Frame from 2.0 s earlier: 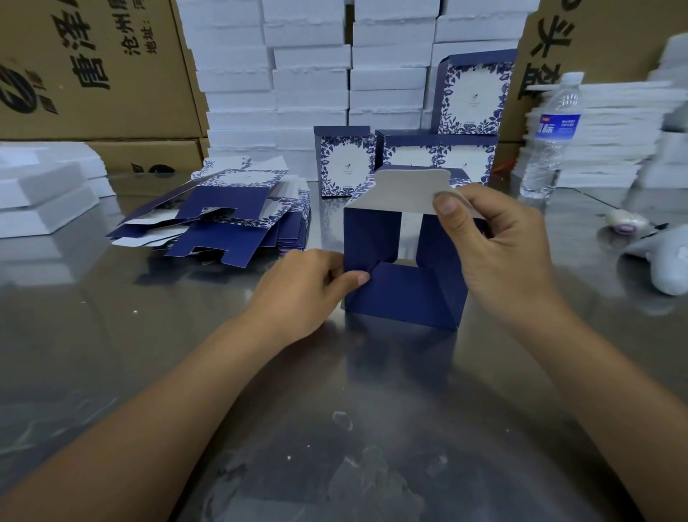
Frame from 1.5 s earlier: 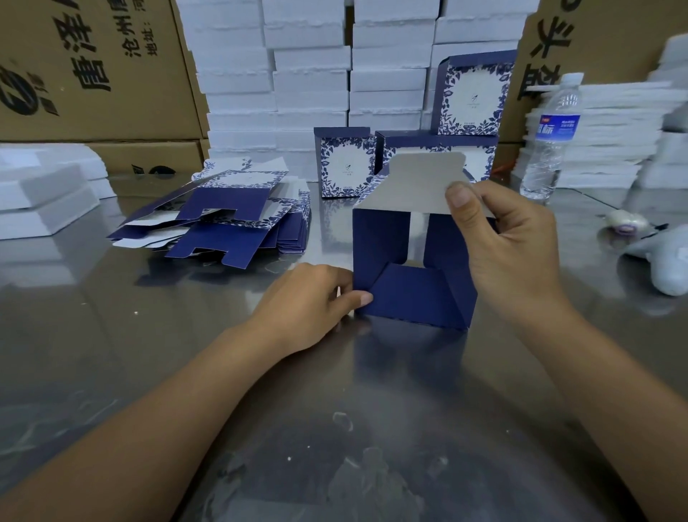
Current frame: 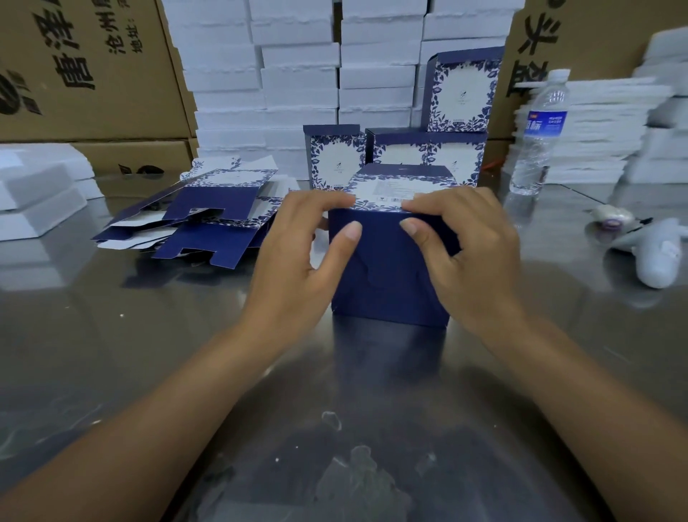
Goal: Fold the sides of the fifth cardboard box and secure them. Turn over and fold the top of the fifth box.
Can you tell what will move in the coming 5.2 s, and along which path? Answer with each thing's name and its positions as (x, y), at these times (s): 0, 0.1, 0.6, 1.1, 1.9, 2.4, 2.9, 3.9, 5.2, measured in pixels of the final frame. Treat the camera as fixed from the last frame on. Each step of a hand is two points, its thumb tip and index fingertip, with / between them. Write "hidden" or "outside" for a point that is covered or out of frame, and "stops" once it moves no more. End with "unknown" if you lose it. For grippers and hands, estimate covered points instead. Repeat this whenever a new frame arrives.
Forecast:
navy floral cardboard box: (391, 245) (391, 246) (378, 256) (379, 251) (384, 245) (379, 241) (373, 236) (374, 236) (391, 188)
left hand: (351, 223)/(355, 202) (352, 223)/(356, 204) (369, 217)/(372, 212) (346, 212)/(353, 208) (337, 201)/(350, 204) (356, 242)/(336, 195) (348, 236)/(324, 182) (307, 203)/(313, 178) (278, 243)/(298, 221)
right hand: (414, 212)/(411, 205) (412, 210)/(409, 205) (383, 218)/(386, 220) (403, 211)/(399, 210) (441, 197)/(437, 201) (436, 203)/(430, 196) (384, 243)/(416, 183) (465, 201)/(443, 199) (433, 192)/(441, 168)

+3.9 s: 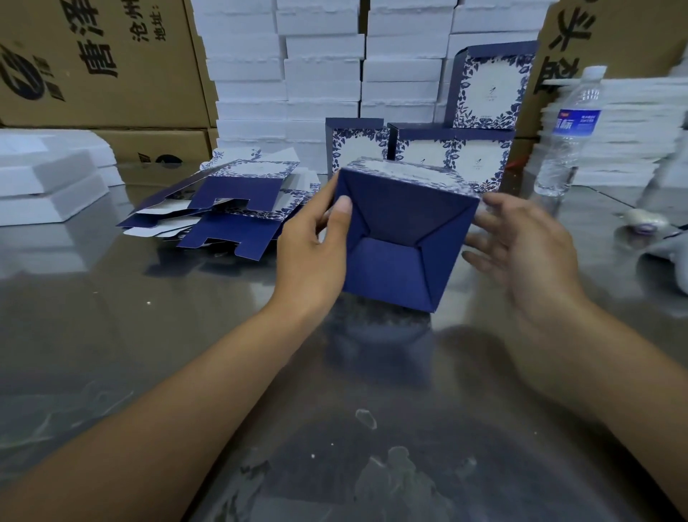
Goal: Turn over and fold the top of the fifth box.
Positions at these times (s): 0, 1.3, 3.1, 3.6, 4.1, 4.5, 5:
navy floral cardboard box: (406, 232) (429, 183) (421, 173) (395, 147) (365, 161) (369, 223) (376, 237)
left hand: (340, 197)/(345, 171) (305, 236)/(325, 214) (410, 271)/(369, 124) (402, 259)/(335, 112) (385, 203)/(274, 94) (310, 158)/(271, 100) (371, 193)/(372, 201)
right hand: (503, 200)/(481, 197) (475, 189)/(483, 164) (382, 238)/(381, 223) (373, 185)/(362, 184) (367, 219)/(383, 165) (385, 199)/(401, 133) (385, 190)/(383, 214)

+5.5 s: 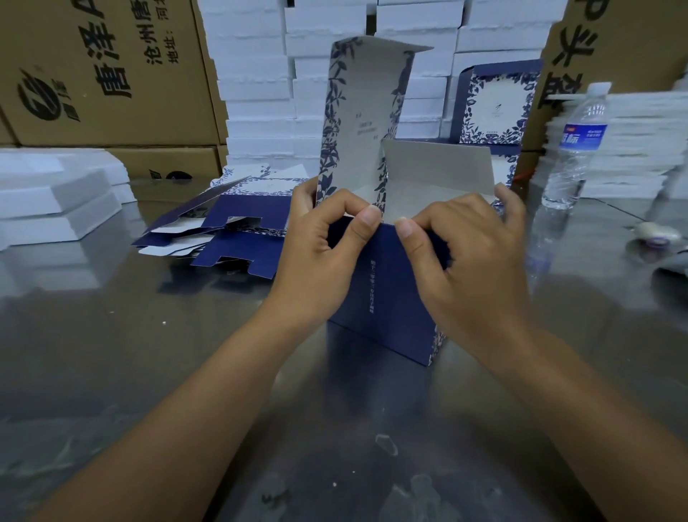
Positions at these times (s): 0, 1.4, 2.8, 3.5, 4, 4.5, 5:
navy floral cardboard box: (392, 264) (396, 269) (399, 279) (412, 292) (426, 296) (432, 308) (436, 309)
left hand: (373, 210)/(377, 228) (327, 195)/(342, 209) (318, 197)/(334, 192) (340, 205)/(362, 199) (352, 207)/(375, 203) (365, 209)/(387, 207) (352, 201)/(378, 205)
right hand: (408, 212)/(412, 238) (426, 203)/(451, 250) (436, 208)/(445, 230) (452, 221)/(453, 235) (469, 219)/(478, 232) (477, 220)/(480, 214) (486, 209)/(497, 212)

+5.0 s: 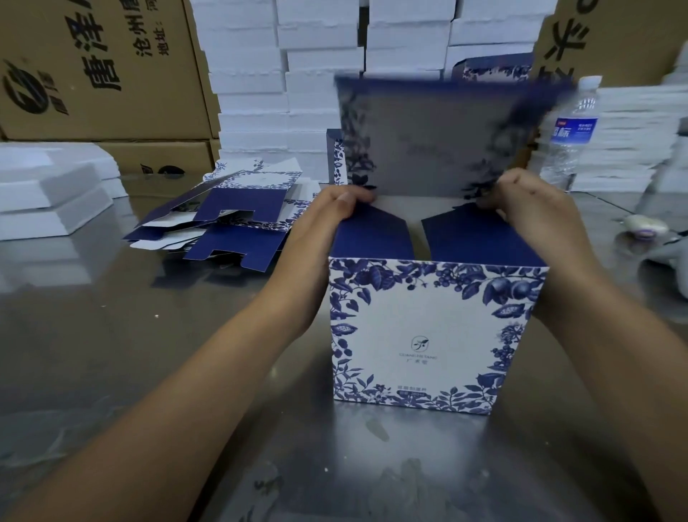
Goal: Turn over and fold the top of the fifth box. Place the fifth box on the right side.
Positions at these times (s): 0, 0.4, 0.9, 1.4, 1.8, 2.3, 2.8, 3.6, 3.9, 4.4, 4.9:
navy floral cardboard box: (427, 299) (427, 295) (432, 309) (423, 315) (419, 318) (409, 317) (406, 316) (408, 294) (429, 286) (399, 257) (398, 258)
left hand: (343, 193)/(369, 196) (345, 192)/(376, 211) (363, 198)/(374, 182) (436, 209)/(427, 217) (455, 202)/(439, 215) (398, 194)/(380, 213) (359, 186)/(350, 204) (358, 170)/(388, 196) (411, 232)/(412, 207) (383, 212)/(385, 197) (374, 207)/(378, 203)

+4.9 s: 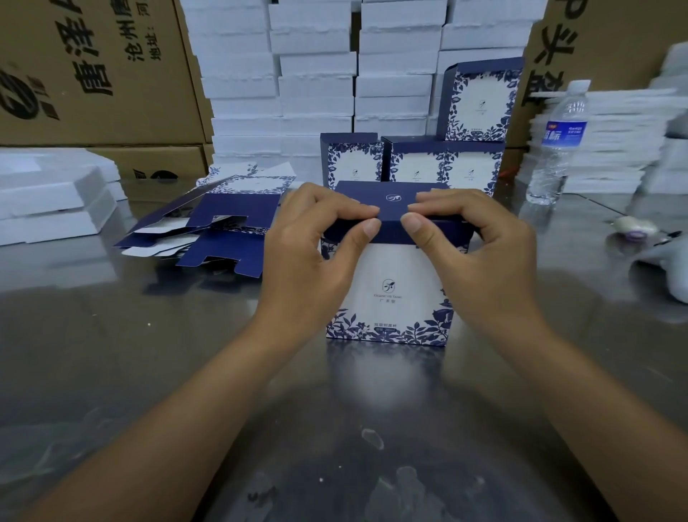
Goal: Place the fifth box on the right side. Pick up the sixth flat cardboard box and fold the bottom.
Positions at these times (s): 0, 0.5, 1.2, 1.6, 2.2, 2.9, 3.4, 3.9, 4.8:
navy floral cardboard box: (391, 264) (393, 257) (394, 252) (404, 248) (413, 241) (429, 217) hidden hidden (418, 99)
left hand: (367, 213)/(371, 209) (339, 205)/(346, 203) (333, 205)/(345, 197) (349, 212)/(359, 200) (393, 247)/(399, 191) (370, 258)/(379, 286) unknown
right hand: (407, 213)/(411, 204) (427, 200)/(422, 204) (459, 183)/(437, 198) (412, 227)/(425, 200) (376, 267)/(470, 177) (398, 240)/(481, 161) unknown

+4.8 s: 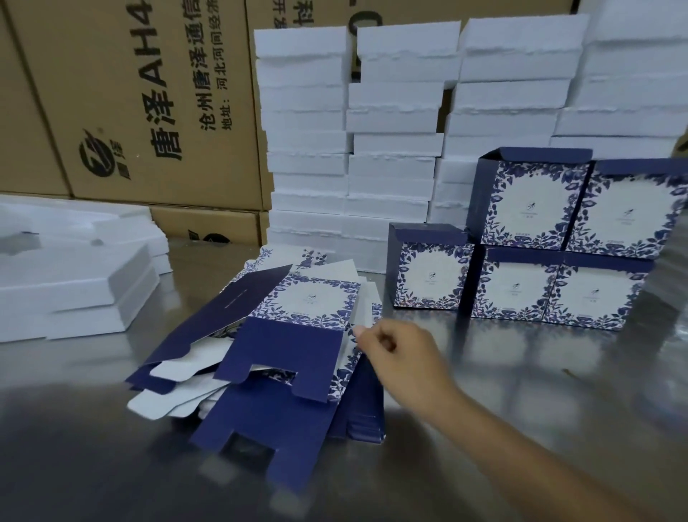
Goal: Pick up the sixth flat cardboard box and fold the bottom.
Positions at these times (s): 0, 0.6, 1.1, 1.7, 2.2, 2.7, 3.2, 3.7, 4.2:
flat navy floral box blank: (269, 312) (362, 326) (494, 345) (509, 427) (515, 457) (504, 464) (521, 513) outside outside

